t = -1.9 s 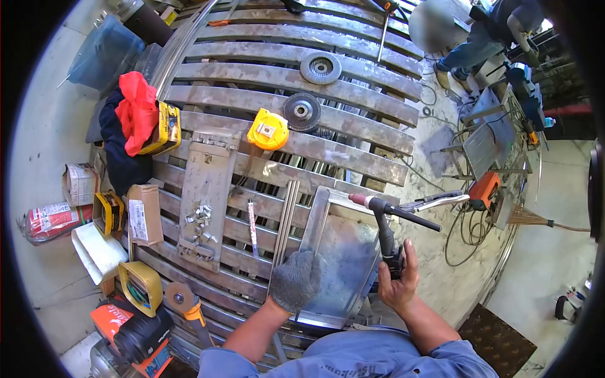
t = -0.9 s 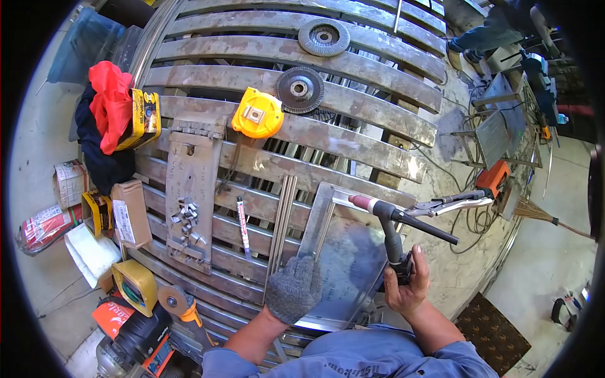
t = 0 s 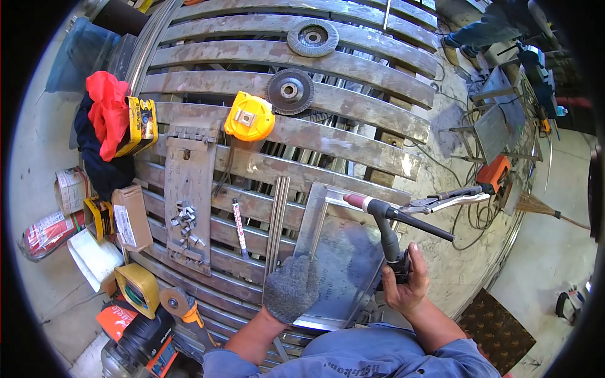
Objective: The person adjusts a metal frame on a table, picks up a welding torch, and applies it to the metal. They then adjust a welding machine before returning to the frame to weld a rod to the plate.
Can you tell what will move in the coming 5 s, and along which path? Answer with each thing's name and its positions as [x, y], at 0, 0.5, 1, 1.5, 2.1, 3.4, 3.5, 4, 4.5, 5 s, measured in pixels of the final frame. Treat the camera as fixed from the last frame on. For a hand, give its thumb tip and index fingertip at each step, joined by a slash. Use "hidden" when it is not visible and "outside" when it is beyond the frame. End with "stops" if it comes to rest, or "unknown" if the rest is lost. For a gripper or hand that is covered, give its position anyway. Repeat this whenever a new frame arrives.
black TIG welding torch with pink nozzle: [388, 235] [387, 238] [397, 240] [391, 252] [378, 243] [312, 223] stops
left hand: [314, 272]/[311, 265] [314, 269]/[312, 267] [310, 266]/[310, 258] [313, 271]/[309, 270] [313, 268]/[310, 269] [310, 266]/[310, 254] [309, 266]/[310, 253] [310, 266]/[310, 254] [310, 265]/[309, 253] [311, 266]/[310, 258]
right hand: [385, 268]/[411, 245] [385, 270]/[411, 248] [388, 279]/[418, 255] [383, 286]/[414, 267] [377, 278]/[402, 247] [324, 264]/[320, 247] [324, 263]/[318, 243] [323, 263]/[323, 250] stops

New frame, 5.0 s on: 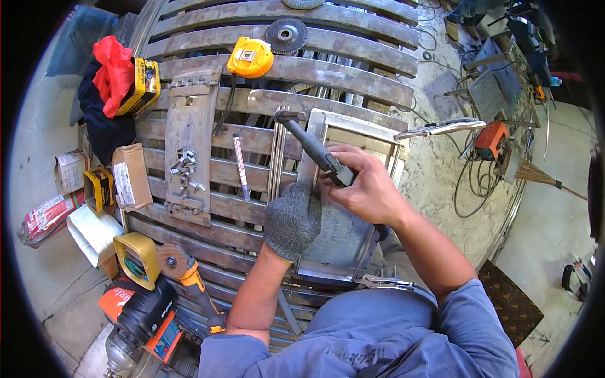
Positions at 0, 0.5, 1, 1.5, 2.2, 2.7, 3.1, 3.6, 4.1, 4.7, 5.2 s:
black TIG welding torch with pink nozzle: [310, 145] [385, 157] [373, 152] [373, 152] [384, 152] [379, 151] [399, 149] [379, 152] [374, 152] [374, 152] [385, 153]
right hand: [330, 184]/[327, 166] [394, 202]/[412, 167] [386, 193]/[400, 155] [387, 192]/[399, 153] [389, 196]/[418, 156] [391, 189]/[409, 154] [407, 188]/[415, 148] [390, 191]/[404, 157] [387, 191]/[399, 157] [387, 191]/[400, 154] [390, 193]/[419, 155]

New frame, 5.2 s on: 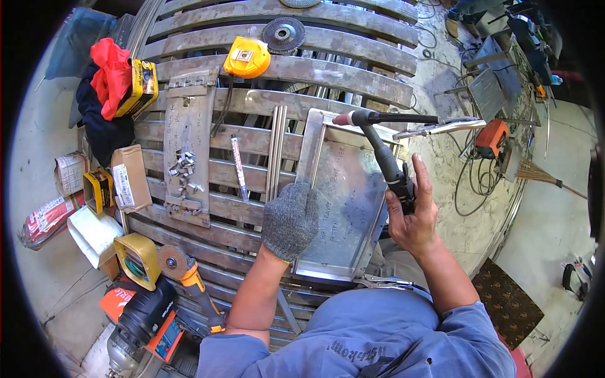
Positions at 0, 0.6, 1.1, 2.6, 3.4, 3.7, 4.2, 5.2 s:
black TIG welding torch with pink nozzle: [383, 153] [459, 259] [495, 337] [375, 337] [348, 311] [337, 300] [338, 295] [317, 316]
left hand: [313, 193]/[310, 192] [310, 228]/[297, 229] [329, 329]/[320, 325] [299, 264]/[293, 252] [299, 264]/[294, 245] [299, 263]/[292, 241] stops
right hand: [388, 194]/[418, 155] [446, 284]/[489, 260] [473, 348]/[502, 338] [376, 342]/[385, 354] [351, 320]/[360, 326] [344, 312]/[350, 314] [344, 307]/[349, 307] [343, 315]/[340, 311]

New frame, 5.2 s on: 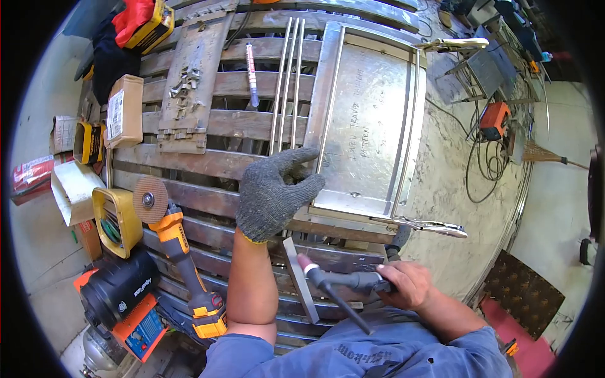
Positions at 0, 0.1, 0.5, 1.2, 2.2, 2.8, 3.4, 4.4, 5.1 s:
black TIG welding torch with pink nozzle: [348, 281] [341, 286] [307, 266] [336, 225] [387, 266] [380, 246] [382, 237] [373, 241] [370, 239]
left hand: [320, 181]/[310, 155] [320, 180]/[310, 156] [321, 180]/[311, 156] [323, 179]/[310, 171] [334, 140]/[316, 138] stops
right hand: [382, 280]/[382, 264] [377, 283]/[374, 267] [333, 271]/[340, 253] [337, 248]/[351, 229] [392, 275]/[411, 265] [386, 259]/[401, 249] [385, 262]/[402, 242] [382, 263]/[390, 242] [383, 263]/[389, 238]

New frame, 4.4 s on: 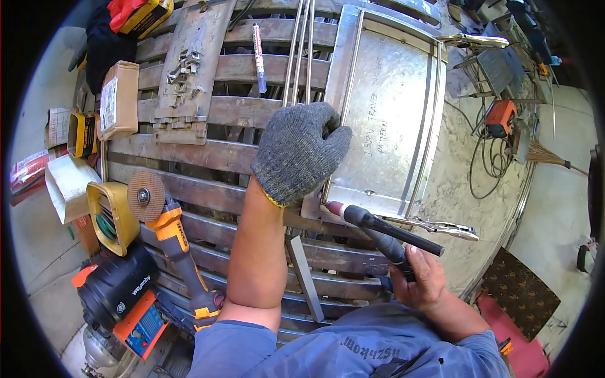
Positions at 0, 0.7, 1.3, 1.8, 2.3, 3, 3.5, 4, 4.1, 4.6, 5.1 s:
black TIG welding torch with pink nozzle: [387, 243] [384, 241] [382, 241] [393, 239] [445, 246] [562, 312] [524, 195] [521, 155] [528, 146] [551, 116] [532, 87]
left hand: [347, 133]/[330, 129] [348, 133]/[330, 128] [348, 134]/[330, 130] [347, 134]/[330, 129] [348, 131]/[329, 131] [329, 124]/[312, 115] [445, 267]/[445, 258] [419, 316]/[407, 315] [429, 310]/[411, 312] [495, 202]/[472, 208] [448, 82]/[360, 51]
right hand: [394, 264]/[406, 246] [395, 265]/[406, 241] [390, 268]/[409, 244] [397, 263]/[425, 240] [431, 275]/[483, 251] [534, 348]/[566, 297] [518, 196]/[518, 195] [513, 161]/[512, 157] [522, 152]/[522, 147] [543, 128]/[543, 124] [519, 102]/[520, 103]

